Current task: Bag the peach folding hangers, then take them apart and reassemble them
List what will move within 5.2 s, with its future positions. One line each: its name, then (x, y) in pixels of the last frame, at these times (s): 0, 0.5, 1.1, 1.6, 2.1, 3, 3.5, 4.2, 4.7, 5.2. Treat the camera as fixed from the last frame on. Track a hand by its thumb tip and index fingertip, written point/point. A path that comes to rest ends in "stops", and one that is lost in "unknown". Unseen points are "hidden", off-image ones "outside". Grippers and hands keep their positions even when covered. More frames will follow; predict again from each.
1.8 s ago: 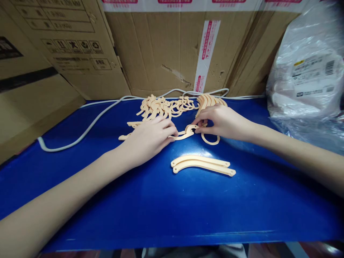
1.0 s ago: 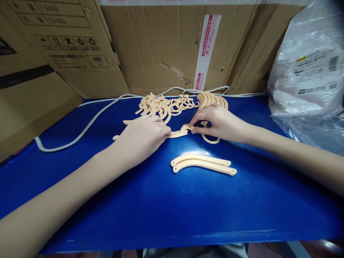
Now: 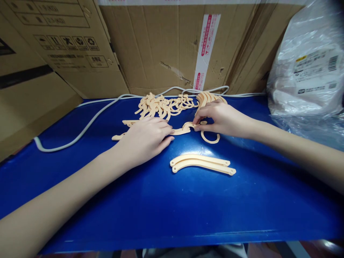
peach hanger hook: (210, 139) (210, 139) (208, 137) (213, 130) (223, 106) (208, 93) (194, 136) (188, 138) stops
peach curved hanger arm: (204, 166) (204, 166) (204, 165) (207, 167) (214, 166) (173, 127) (176, 132) stops
left hand: (173, 137)/(173, 135) (176, 134)/(174, 132) (188, 164)/(177, 162) (188, 164)/(181, 163) (189, 161)/(182, 158) (180, 118)/(171, 143) (180, 139)/(166, 144) (179, 133)/(167, 141) stops
right hand: (195, 127)/(195, 126) (197, 121)/(196, 120) (207, 122)/(204, 127) (206, 116)/(204, 123) (206, 113)/(205, 113) (208, 101)/(212, 111) (192, 140)/(200, 150) (211, 82)/(209, 89) (215, 80)/(215, 88) (212, 83)/(214, 92)

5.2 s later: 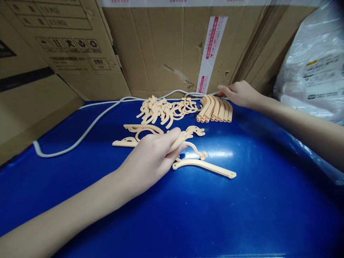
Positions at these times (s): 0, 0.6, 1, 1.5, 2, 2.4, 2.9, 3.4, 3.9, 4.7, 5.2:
right hand: (218, 88)/(219, 97) (216, 92)/(213, 99) (218, 91)/(212, 97) (218, 89)/(212, 96) (217, 87)/(214, 90) (216, 89)/(214, 89) (215, 87)/(211, 91) (215, 87)/(211, 93) (217, 124)/(227, 97) (214, 127)/(218, 103) (229, 113)/(224, 103)

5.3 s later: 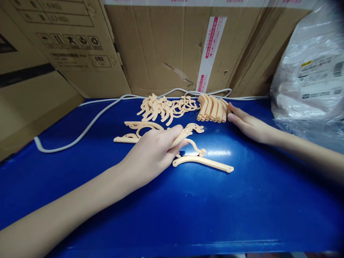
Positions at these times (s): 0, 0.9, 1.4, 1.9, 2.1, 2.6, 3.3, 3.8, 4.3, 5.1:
peach hanger hook: (193, 144) (194, 144) (192, 142) (198, 128) (198, 124) (205, 120) (204, 123) (205, 125) (204, 127) (204, 129)
peach curved hanger arm: (178, 138) (177, 136) (173, 132) (177, 134) (180, 136) (188, 145) (192, 147) (194, 147) (191, 150) (190, 153)
left hand: (187, 142)/(174, 151) (188, 141)/(173, 150) (190, 139)/(168, 145) (185, 134)/(175, 148) (184, 141)/(176, 149) (190, 150)/(185, 150) (192, 151)/(188, 153) (193, 152)/(189, 152) (194, 154)/(188, 153) (194, 154)/(197, 145)
right hand: (227, 114)/(224, 102) (230, 111)/(226, 100) (194, 149)/(197, 157) (195, 137)/(204, 144) (199, 131)/(201, 139) (203, 133)/(205, 124) (203, 132)/(197, 121) (202, 134)/(199, 124) (201, 136)/(199, 123) (202, 138)/(192, 119)

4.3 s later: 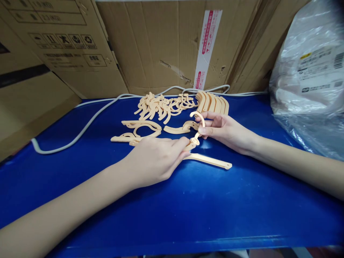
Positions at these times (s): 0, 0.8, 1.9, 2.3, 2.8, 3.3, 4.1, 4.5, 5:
peach hanger hook: (200, 124) (200, 126) (194, 114) (182, 112) (177, 114) (177, 114) (176, 117) (179, 121) (179, 122)
peach curved hanger arm: (187, 147) (185, 150) (177, 140) (163, 153) (158, 157) (158, 157) (151, 157) (154, 160) (153, 163)
peach curved hanger arm: (203, 158) (203, 158) (194, 158) (186, 154) (214, 133) (222, 105) (192, 141) (193, 142) (194, 139)
left hand: (189, 151)/(184, 150) (190, 151)/(193, 142) (188, 139)/(182, 144) (183, 137)/(178, 142) (184, 134)/(180, 140) (182, 134)/(179, 140) (180, 132)/(182, 137) (185, 138)/(189, 140) (185, 139)/(187, 142)
right hand: (196, 132)/(195, 120) (198, 135)/(188, 116) (188, 160)/(184, 141) (194, 151)/(191, 152) (197, 142)/(205, 130) (209, 112)/(221, 113) (195, 146)/(198, 144) (193, 149)/(191, 142) (194, 145)/(196, 141)

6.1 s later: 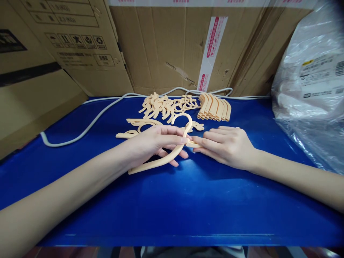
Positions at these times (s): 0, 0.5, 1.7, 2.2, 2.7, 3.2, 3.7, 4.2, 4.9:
peach hanger hook: (186, 121) (187, 118) (190, 120) (191, 123) (192, 128) (189, 131) (186, 143) (197, 143) (207, 140)
peach curved hanger arm: (159, 162) (161, 159) (167, 154) (168, 153) (169, 153) (161, 149) (176, 156) (204, 160) (210, 156)
peach curved hanger arm: (194, 145) (195, 145) (195, 145) (199, 145) (203, 120) (196, 121) (187, 136) (196, 137) (201, 135)
left hand: (191, 143)/(191, 142) (192, 141)/(189, 142) (189, 141)/(196, 143) (190, 142)/(193, 140) (189, 143)/(193, 143) (188, 143)/(194, 142) (200, 172)/(205, 162) (194, 162)/(204, 157) (187, 142)/(188, 129)
right hand: (196, 150)/(193, 141) (197, 151)/(193, 141) (197, 151)/(194, 144) (196, 149)/(200, 143) (196, 143)/(200, 132) (199, 139)/(191, 135) (197, 146)/(192, 143) (206, 141)/(197, 139) (209, 159)/(213, 155)

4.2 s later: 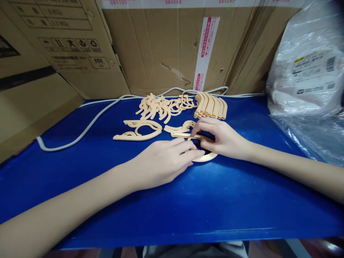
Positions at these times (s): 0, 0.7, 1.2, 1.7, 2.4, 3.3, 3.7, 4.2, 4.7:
peach hanger hook: (193, 142) (203, 138) (209, 137) (216, 116) (210, 123) (203, 134) (210, 126) (212, 118) (212, 118)
peach curved hanger arm: (200, 158) (206, 154) (191, 163) (198, 133) (200, 149) (199, 158) (204, 151) (199, 137) (199, 133)
peach curved hanger arm: (192, 136) (197, 133) (211, 129) (218, 107) (209, 114) (200, 126) (207, 117) (211, 109) (212, 109)
small peach hanger end clip: (182, 128) (186, 126) (184, 128) (182, 127) (183, 152) (184, 145) (180, 143) (179, 152) (179, 139)
left hand: (191, 160)/(201, 155) (183, 141)/(185, 129) (178, 135)/(176, 135) (174, 136)/(175, 137) (163, 135)/(169, 139) (177, 145)/(170, 145) (187, 146)/(167, 154) (177, 138)/(168, 149) (197, 146)/(166, 150)
right hand: (203, 140)/(193, 138) (205, 157)/(209, 153) (200, 164)/(199, 163) (201, 138)/(200, 131) (197, 159)/(199, 146) (198, 158)/(196, 154) (200, 158)/(195, 149) (198, 142)/(194, 136) (200, 137)/(191, 130)

